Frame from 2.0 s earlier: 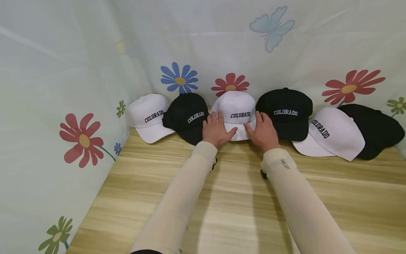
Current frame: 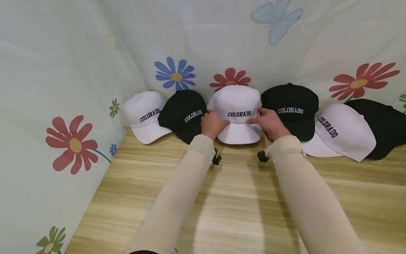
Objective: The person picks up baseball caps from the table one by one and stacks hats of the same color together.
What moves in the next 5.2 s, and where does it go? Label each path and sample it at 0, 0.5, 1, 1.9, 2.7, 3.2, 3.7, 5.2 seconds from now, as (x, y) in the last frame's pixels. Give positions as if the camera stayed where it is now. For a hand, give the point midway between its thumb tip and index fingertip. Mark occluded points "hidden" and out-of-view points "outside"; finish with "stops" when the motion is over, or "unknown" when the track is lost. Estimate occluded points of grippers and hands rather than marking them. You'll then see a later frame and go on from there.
white Colorado baseball cap: (237, 112) (238, 109) (233, 114) (223, 138) (209, 165) (207, 176) (205, 182) (204, 178)
left hand: (226, 120) (226, 115) (220, 122) (209, 142) (193, 167) (190, 177) (189, 182) (192, 182)
right hand: (254, 116) (257, 114) (255, 120) (246, 143) (236, 166) (233, 175) (229, 181) (251, 174)

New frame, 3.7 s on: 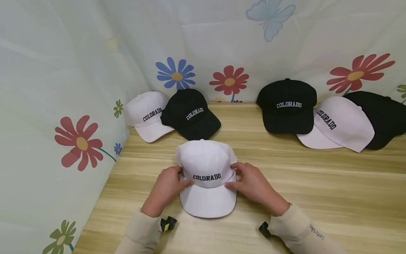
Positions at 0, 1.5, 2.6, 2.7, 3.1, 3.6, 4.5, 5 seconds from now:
white Colorado baseball cap: (336, 123) (336, 123) (336, 123) (336, 123) (336, 123) (336, 123) (338, 125) (337, 137)
left hand: (192, 177) (194, 177) (266, 169) (272, 166) (291, 159) (297, 153) (294, 142) (298, 138)
right hand: (231, 175) (251, 167) (300, 148) (304, 147) (317, 145) (322, 142) (313, 143) (317, 160)

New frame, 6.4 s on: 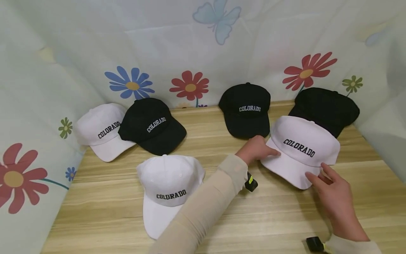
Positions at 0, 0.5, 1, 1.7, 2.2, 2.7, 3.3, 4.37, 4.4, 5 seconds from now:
white Colorado baseball cap: (301, 149) (301, 147) (300, 142) (269, 142) (240, 146) (210, 157) (178, 172) (160, 184) (160, 184) (166, 192)
left hand: (274, 152) (272, 154) (267, 149) (239, 147) (212, 150) (184, 162) (156, 177) (141, 188) (141, 188) (149, 195)
right hand: (315, 165) (315, 166) (313, 162) (291, 158) (266, 161) (239, 168) (211, 177) (193, 187) (193, 188) (194, 196)

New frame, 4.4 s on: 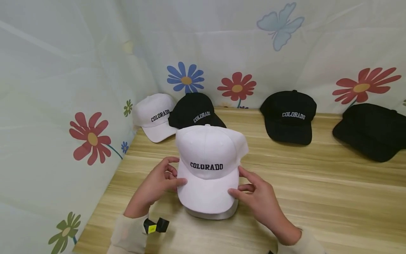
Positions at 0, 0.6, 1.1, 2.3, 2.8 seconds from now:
white Colorado baseball cap: (209, 167) (209, 177) (210, 180) stops
left hand: (187, 169) (190, 179) (191, 182) (185, 158) (180, 134)
right hand: (235, 177) (233, 186) (233, 192) (239, 180) (232, 149)

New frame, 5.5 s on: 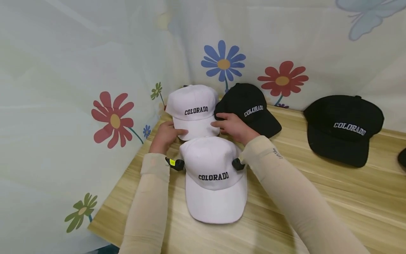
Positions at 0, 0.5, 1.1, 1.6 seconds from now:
white Colorado baseball cap: (194, 111) (187, 110) (204, 112) (226, 114)
left hand: (188, 129) (177, 127) (191, 129) (209, 128)
right hand: (216, 120) (211, 120) (230, 124) (253, 126)

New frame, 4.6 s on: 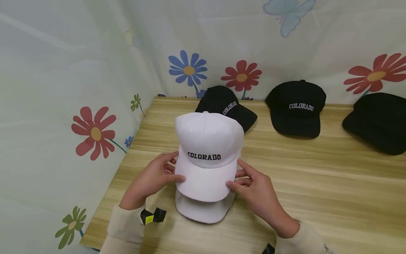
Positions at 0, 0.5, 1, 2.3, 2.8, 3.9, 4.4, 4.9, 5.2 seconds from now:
white Colorado baseball cap: (206, 155) (206, 172) (212, 175) (216, 177) stops
left hand: (187, 164) (188, 178) (197, 187) (187, 164) (188, 136) (208, 134) (212, 133) (210, 135) (210, 130)
right hand: (234, 170) (232, 186) (236, 188) (252, 171) (258, 143) (247, 115) (244, 111) stops

